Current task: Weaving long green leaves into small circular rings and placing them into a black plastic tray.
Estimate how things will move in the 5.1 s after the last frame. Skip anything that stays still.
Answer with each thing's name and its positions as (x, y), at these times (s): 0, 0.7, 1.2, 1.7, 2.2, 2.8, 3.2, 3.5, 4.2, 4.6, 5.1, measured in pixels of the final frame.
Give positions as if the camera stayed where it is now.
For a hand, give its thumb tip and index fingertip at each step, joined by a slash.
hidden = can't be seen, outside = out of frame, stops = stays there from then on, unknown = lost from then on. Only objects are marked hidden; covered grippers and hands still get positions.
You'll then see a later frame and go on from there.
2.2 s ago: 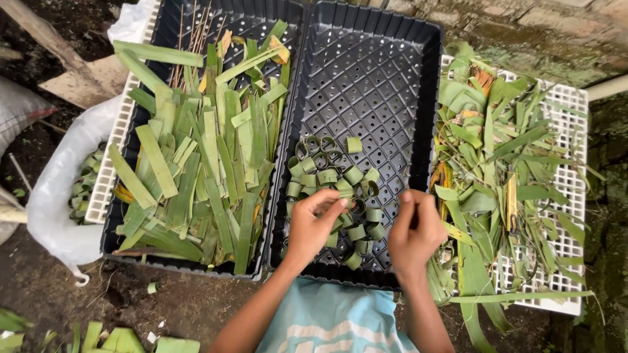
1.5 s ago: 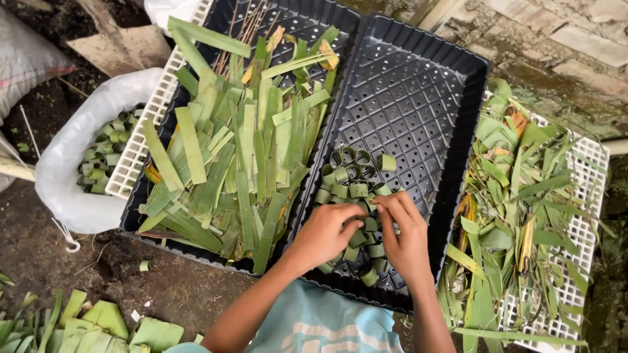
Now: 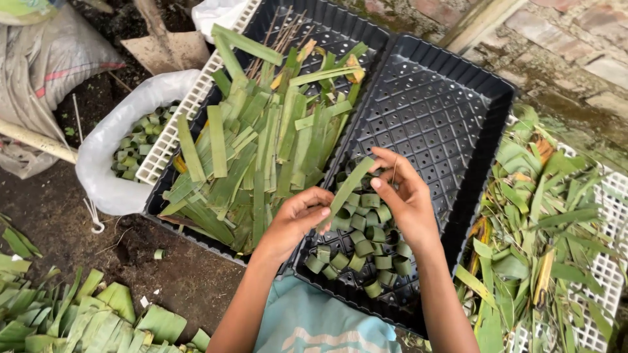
green leaf strip for a ring: (348, 188) (407, 225) (405, 215) (392, 212) (399, 206) (421, 219) (425, 217) (398, 199) (388, 193) (401, 196) (411, 199)
left hand: (329, 210)/(334, 199) (398, 230)/(405, 224) (400, 222)/(404, 213) (386, 204)/(397, 199) (382, 204)/(396, 195) (411, 218)/(426, 208) (420, 224)/(428, 217) (392, 202)/(395, 197) (385, 191)/(390, 189) (398, 199)/(410, 203) (406, 202)/(415, 199)
right hand: (376, 178)/(374, 150) (429, 199)/(433, 202) (411, 214)/(403, 212) (403, 208)/(400, 198) (387, 229)/(395, 209) (413, 225)/(416, 229) (420, 218)/(421, 225) (419, 213)/(416, 210) (398, 204)/(387, 207) (405, 204)/(399, 223) (419, 211)/(404, 217)

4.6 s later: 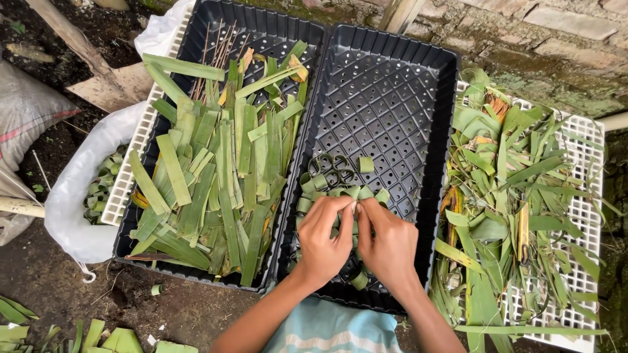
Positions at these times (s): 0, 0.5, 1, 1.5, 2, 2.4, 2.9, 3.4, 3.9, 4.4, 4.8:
green leaf strip for a ring: (353, 196) (364, 199) (361, 199) (348, 194) (349, 195) (367, 200) (371, 200) (357, 200) (341, 202) (347, 209) (365, 213)
left hand: (349, 201)/(360, 203) (355, 204)/(362, 199) (357, 202)/(359, 198) (346, 201)/(346, 193) (350, 204)/(347, 198) (361, 207)/(360, 203) (364, 204)/(362, 200) (355, 201)/(359, 200) (334, 204)/(338, 201) (339, 209)/(346, 207) (351, 213)/(364, 207)
right hand: (361, 203)/(360, 223) (374, 207)/(361, 216) (372, 204)/(363, 202) (359, 206)/(350, 209) (356, 206)/(357, 201) (385, 206)/(383, 206) (384, 212)/(373, 212) (369, 209)/(358, 213) (355, 203)/(349, 214) (358, 209)/(351, 220) (371, 214)/(364, 226)

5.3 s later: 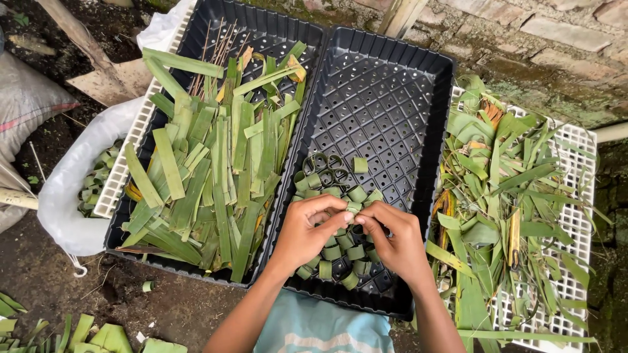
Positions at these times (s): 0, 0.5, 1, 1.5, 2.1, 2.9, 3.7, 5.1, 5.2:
green leaf strip for a ring: (353, 210) (342, 205) (344, 207) (349, 214) (376, 200) (409, 216) stops
dark green leaf strip for a ring: hidden hidden hidden hidden hidden hidden hidden (238, 181) (258, 181)
thin brown stick: hidden (351, 214) (376, 210) (363, 218) hidden hidden hidden hidden (282, 203)
left hand: (347, 217)/(352, 211) (330, 212)/(332, 206) (329, 220)/(332, 212) (340, 221)/(346, 213) (333, 205)/(339, 198) (240, 188)/(242, 182) (194, 202)/(180, 189) (212, 201)/(221, 199) (235, 204)/(244, 200)
right hand: (359, 212)/(358, 228) (340, 210)/(360, 232) (362, 220)/(370, 219) (349, 217)/(350, 219) (381, 204)/(381, 204) (313, 205)/(302, 209) (279, 202)/(269, 204) (250, 193)/(246, 189) (268, 183)/(263, 183)

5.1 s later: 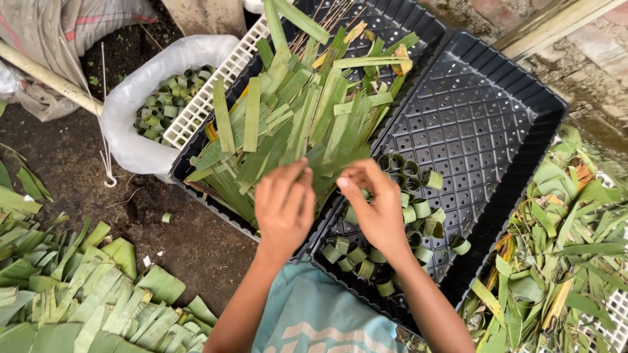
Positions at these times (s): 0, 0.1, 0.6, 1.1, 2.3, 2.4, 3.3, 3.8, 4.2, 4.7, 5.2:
dark green leaf strip for a ring: (336, 162) (355, 168) (415, 211) (441, 237) (423, 216) (424, 216) (432, 221) (422, 219) (417, 217) (343, 180) (351, 180)
thin brown stick: hidden (352, 193) (352, 193) (352, 193) (352, 193) (352, 193) (352, 193) (352, 193) (352, 193) (352, 193) (366, 192)
left hand: (305, 175)/(315, 175) (326, 184)/(336, 183) (406, 226)/(411, 217) (445, 233)/(454, 227) (414, 211)/(430, 202) (416, 211)/(434, 202) (433, 226)/(444, 223) (420, 218)/(424, 216) (413, 217)/(417, 215) (338, 178)/(343, 174) (343, 179)/(348, 172)
right hand: (342, 178)/(339, 172) (364, 173)/(358, 171) (446, 189)/(440, 180) (470, 224)/(458, 215) (415, 237)/(434, 219) (418, 233)/(428, 225) (422, 221)/(426, 233) (423, 219)/(424, 224) (433, 215)/(424, 222) (394, 211)/(393, 210) (356, 195)/(361, 194)

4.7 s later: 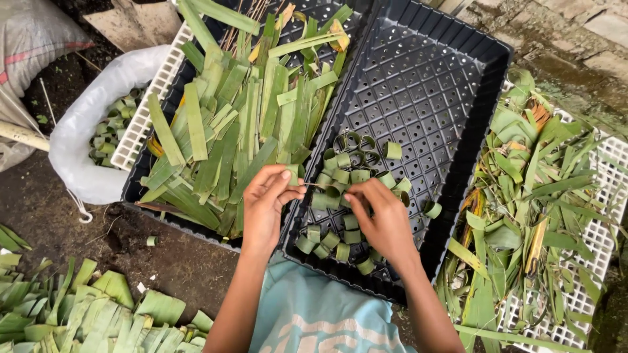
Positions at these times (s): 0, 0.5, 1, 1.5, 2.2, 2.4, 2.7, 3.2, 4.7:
dark green leaf strip for a ring: (291, 175) (300, 172) (313, 169) (348, 175) (368, 200) (367, 190) (370, 194) (359, 195) (361, 193)
thin brown stick: (318, 185) (325, 181) (331, 176) hidden hidden hidden hidden hidden hidden
left hand: (285, 174)/(290, 168) (291, 174)/(295, 165) (307, 173)/(312, 167) (342, 178)/(348, 174) (364, 194)/(374, 195) (359, 195)/(367, 193) (362, 196)/(376, 194) (349, 194)/(358, 194) (351, 196)/(359, 188)
right hand: (348, 195)/(347, 195) (310, 186)/(315, 184) (352, 182)/(343, 186) (363, 184)/(347, 182) (374, 199)/(364, 201) (377, 201)/(368, 208) (376, 198)/(368, 209) (373, 199)/(363, 206) (374, 194)/(364, 204)

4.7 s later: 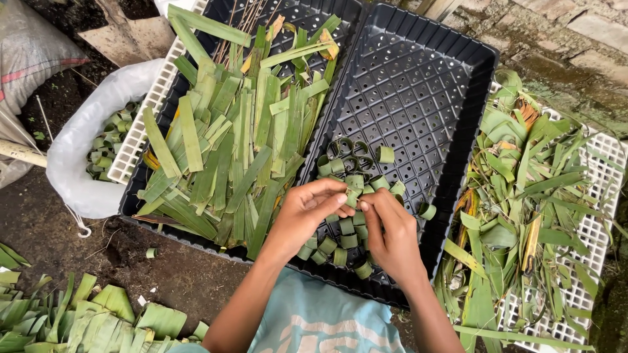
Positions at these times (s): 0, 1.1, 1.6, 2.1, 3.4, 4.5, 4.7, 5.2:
dark green leaf strip for a ring: (352, 197) (348, 208) (356, 211) (348, 201) hidden hidden hidden hidden
thin brown stick: hidden (354, 216) (367, 218) hidden hidden hidden hidden hidden
left hand: (343, 200)/(351, 192) (345, 215)/(349, 213) (351, 217)/(351, 217) (344, 204)/(348, 201) (341, 211)/(351, 211) (324, 193)/(336, 189) (323, 191)/(333, 187) (240, 188)/(226, 170)
right hand: (365, 198)/(356, 208) (355, 214)/(359, 232) (374, 214)/(373, 227) (385, 218)/(369, 221) (361, 209)/(357, 212) (377, 158)/(379, 159) (401, 145)/(396, 150) (307, 180)/(295, 186)

